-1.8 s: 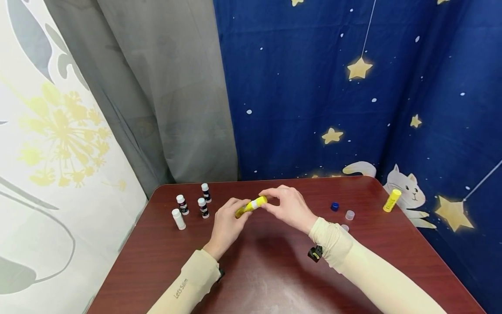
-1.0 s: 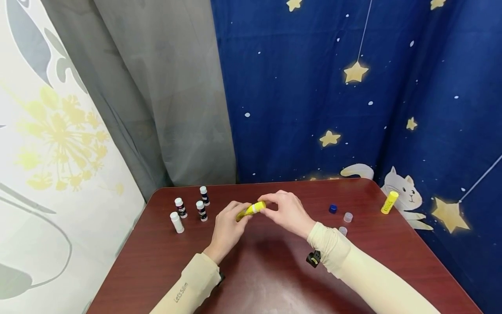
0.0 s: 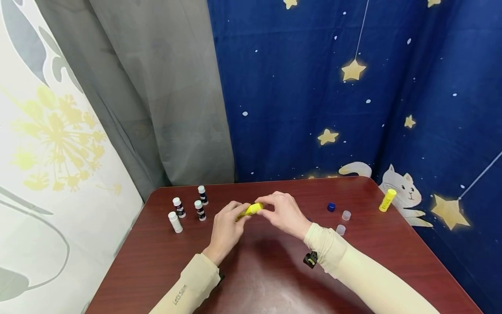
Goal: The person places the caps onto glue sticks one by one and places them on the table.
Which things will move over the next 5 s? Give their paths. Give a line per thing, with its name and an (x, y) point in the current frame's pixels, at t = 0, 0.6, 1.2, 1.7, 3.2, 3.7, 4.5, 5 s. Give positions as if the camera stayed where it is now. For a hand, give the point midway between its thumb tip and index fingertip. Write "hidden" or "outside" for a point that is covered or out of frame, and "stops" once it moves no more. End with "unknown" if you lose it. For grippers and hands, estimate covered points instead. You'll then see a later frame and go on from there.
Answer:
yellow glue stick: (248, 211) (248, 212) (244, 209) (253, 197) (324, 180) (347, 185) (371, 196) (375, 201)
yellow glue stick cap: (257, 208) (256, 208) (256, 201) (266, 189) (334, 173) (357, 176) (379, 187) (381, 191)
left hand: (246, 212) (246, 213) (242, 209) (237, 209) (237, 213) (236, 214) stops
right hand: (251, 209) (250, 210) (249, 204) (259, 193) (328, 175) (349, 178) (373, 189) (376, 193)

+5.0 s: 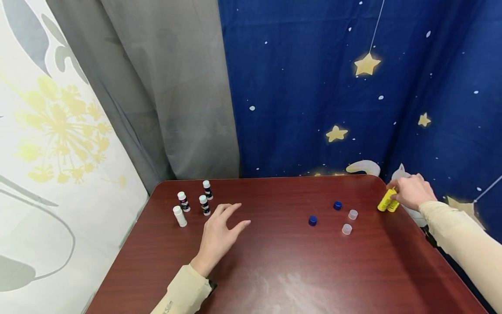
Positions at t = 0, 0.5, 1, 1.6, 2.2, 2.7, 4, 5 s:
left hand: (241, 214) (241, 215) (242, 215) (241, 215) (241, 213) (240, 212) (228, 211) (194, 196)
right hand: (386, 193) (385, 194) (384, 194) (382, 192) (375, 184) (361, 176) (320, 193) (318, 212)

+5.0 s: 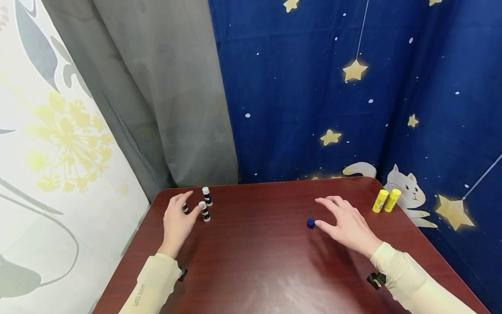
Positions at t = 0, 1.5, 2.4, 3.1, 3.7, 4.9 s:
white glue stick: hidden (181, 222) (182, 196) (206, 187) (230, 198) (239, 206)
left hand: (192, 199) (178, 219) (176, 193) (204, 185) (229, 197) (238, 207)
right hand: (312, 212) (316, 222) (316, 221) (313, 219) (312, 219) (340, 212)

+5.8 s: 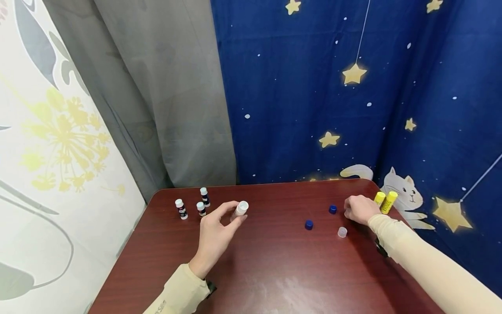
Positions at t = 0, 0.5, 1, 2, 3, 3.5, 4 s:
white glue stick: (240, 209) (238, 209) (237, 208) (237, 202) (245, 199) (248, 198) (249, 197)
clear plastic cap: (346, 212) (344, 202) (336, 193) (322, 189) (298, 190) (285, 190) (276, 190)
left hand: (239, 211) (236, 210) (235, 208) (236, 201) (245, 198) (248, 197) (250, 195)
right hand: (343, 212) (337, 201) (328, 193) (315, 190) (291, 191) (278, 192) (269, 192)

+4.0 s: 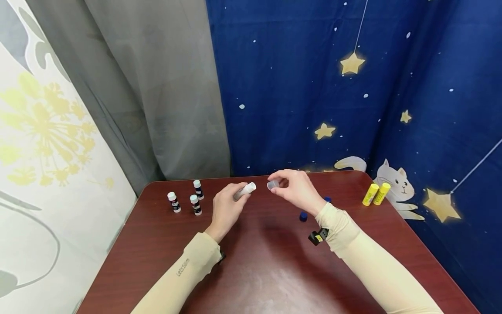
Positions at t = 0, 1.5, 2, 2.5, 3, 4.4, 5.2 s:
white glue stick: (245, 191) (252, 197) (253, 199) (253, 201) (252, 201) (307, 178) (341, 182)
clear plastic cap: (272, 184) (264, 191) (263, 194) (262, 197) (260, 198) (317, 172) (349, 174)
left hand: (245, 189) (252, 195) (254, 197) (254, 200) (253, 200) (236, 196) (230, 200)
right hand: (265, 186) (256, 192) (255, 195) (254, 198) (254, 198) (309, 172) (342, 175)

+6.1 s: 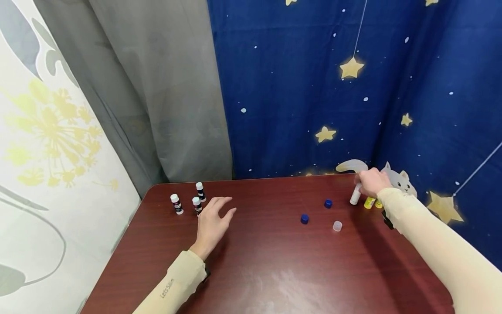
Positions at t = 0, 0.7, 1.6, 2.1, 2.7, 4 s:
left hand: (230, 204) (231, 206) (208, 197) (194, 196) (193, 203) (200, 197)
right hand: (355, 187) (355, 191) (333, 185) (324, 193) (320, 202) (324, 199)

